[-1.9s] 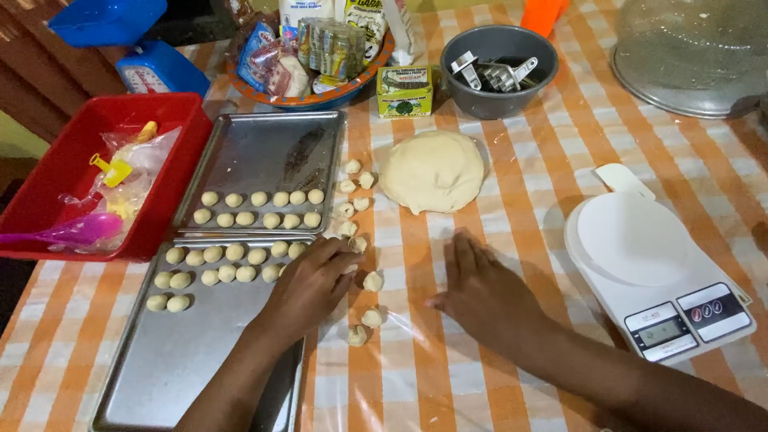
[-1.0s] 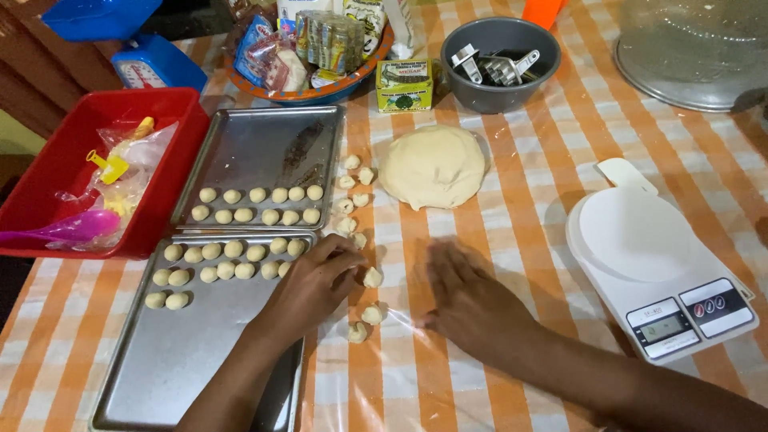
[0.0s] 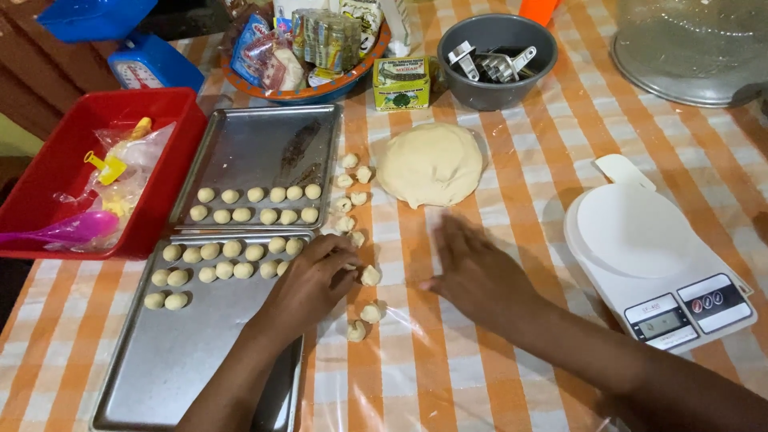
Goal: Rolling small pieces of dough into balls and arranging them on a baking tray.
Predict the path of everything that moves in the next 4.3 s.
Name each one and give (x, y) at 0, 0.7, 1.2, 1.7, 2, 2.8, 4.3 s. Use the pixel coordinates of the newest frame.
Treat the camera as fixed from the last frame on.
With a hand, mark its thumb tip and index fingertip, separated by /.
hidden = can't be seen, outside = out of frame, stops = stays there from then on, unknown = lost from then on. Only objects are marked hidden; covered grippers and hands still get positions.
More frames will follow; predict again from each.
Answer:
right hand: (424, 289)/(439, 237) (415, 314)/(422, 260) (432, 288)/(439, 249) (438, 283)/(454, 239) (427, 294)/(434, 261) (428, 301)/(442, 254) (414, 314)/(417, 268)

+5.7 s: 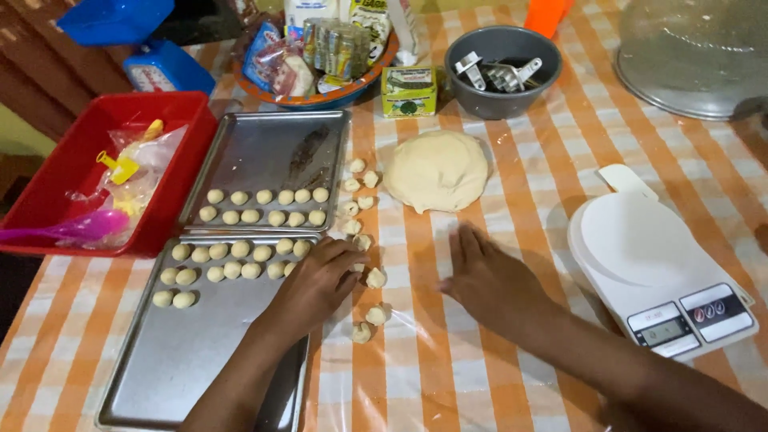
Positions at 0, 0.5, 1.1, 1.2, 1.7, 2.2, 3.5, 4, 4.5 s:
right hand: (441, 287)/(458, 243) (436, 309)/(443, 272) (441, 293)/(459, 253) (427, 319)/(438, 276) (438, 300)/(449, 264) (445, 279)/(459, 239) (441, 308)/(455, 278) (422, 304)/(426, 266) (424, 297)/(424, 261)

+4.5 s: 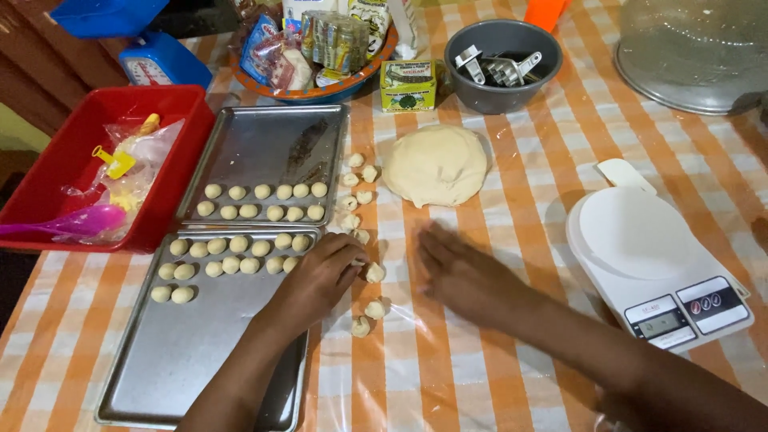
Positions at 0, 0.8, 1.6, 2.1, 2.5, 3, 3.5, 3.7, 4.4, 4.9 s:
right hand: (422, 292)/(422, 256) (427, 272)/(428, 241) (422, 277)/(435, 235) (434, 285)/(440, 266) (427, 286)/(434, 271) (413, 269)/(416, 259) (436, 273)/(458, 237) (405, 303)/(406, 258) (427, 291)/(436, 262) (411, 315)/(408, 252)

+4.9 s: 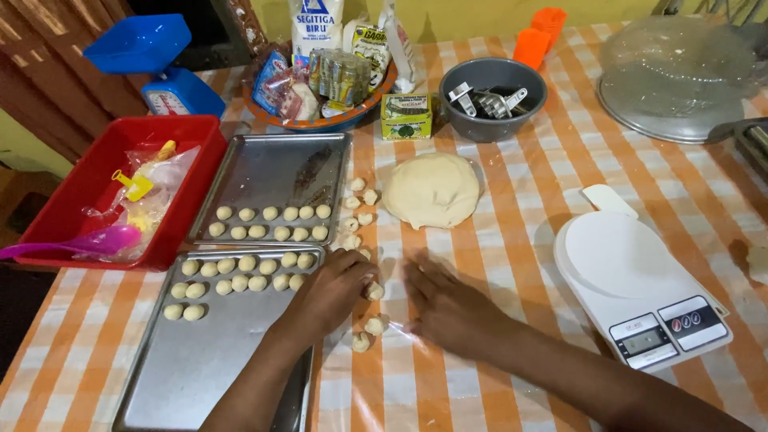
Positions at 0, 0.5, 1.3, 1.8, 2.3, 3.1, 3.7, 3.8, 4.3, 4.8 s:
right hand: (406, 333)/(403, 273) (408, 308)/(414, 278) (408, 315)/(413, 276) (444, 290)/(441, 267) (427, 308)/(435, 278) (429, 298)/(428, 282) (434, 287)/(445, 269) (433, 303)/(444, 285) (404, 322)/(404, 284) (422, 296)/(429, 265)

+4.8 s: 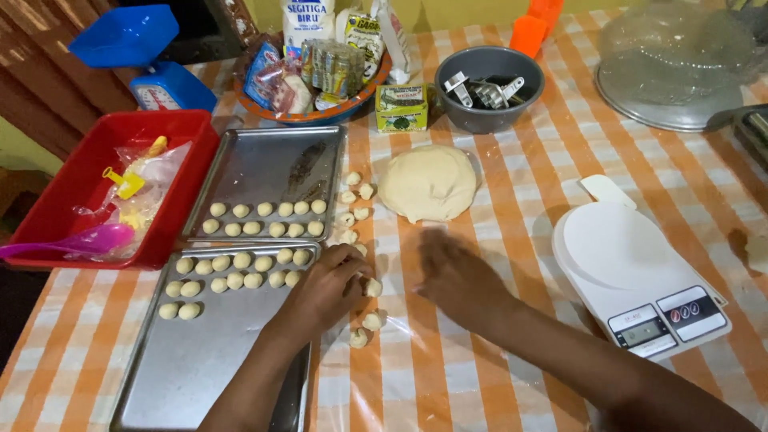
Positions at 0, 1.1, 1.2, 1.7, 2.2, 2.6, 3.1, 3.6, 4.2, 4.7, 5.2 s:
right hand: (422, 289)/(429, 258) (422, 327)/(431, 316) (412, 315)/(413, 263) (416, 301)/(426, 245) (429, 295)/(444, 248) (431, 289)/(449, 246) (428, 308)/(446, 262) (415, 312)/(423, 266) (431, 289)/(451, 242) (425, 294)/(448, 251) (416, 314)/(414, 257)

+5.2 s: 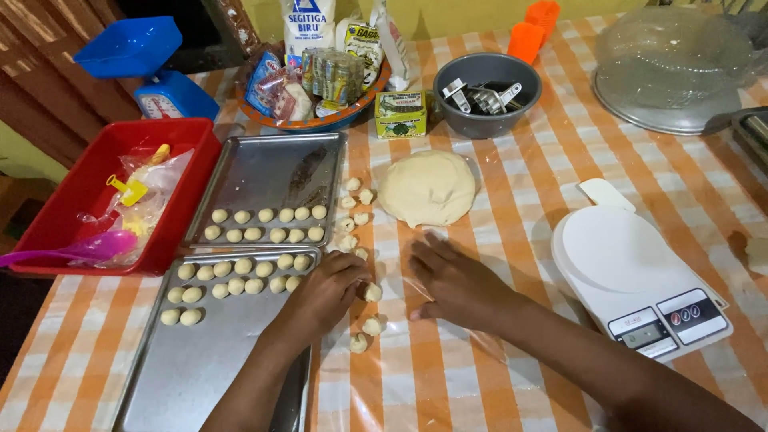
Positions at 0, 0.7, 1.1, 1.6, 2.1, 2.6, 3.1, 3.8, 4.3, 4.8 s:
right hand: (413, 318)/(411, 261) (414, 323)/(404, 268) (418, 320)/(443, 263) (413, 325)/(409, 262) (420, 328)/(413, 283) (424, 320)/(441, 264) (417, 336)/(416, 258) (412, 338)/(411, 267) (418, 344)/(416, 291) (426, 323)/(448, 255)

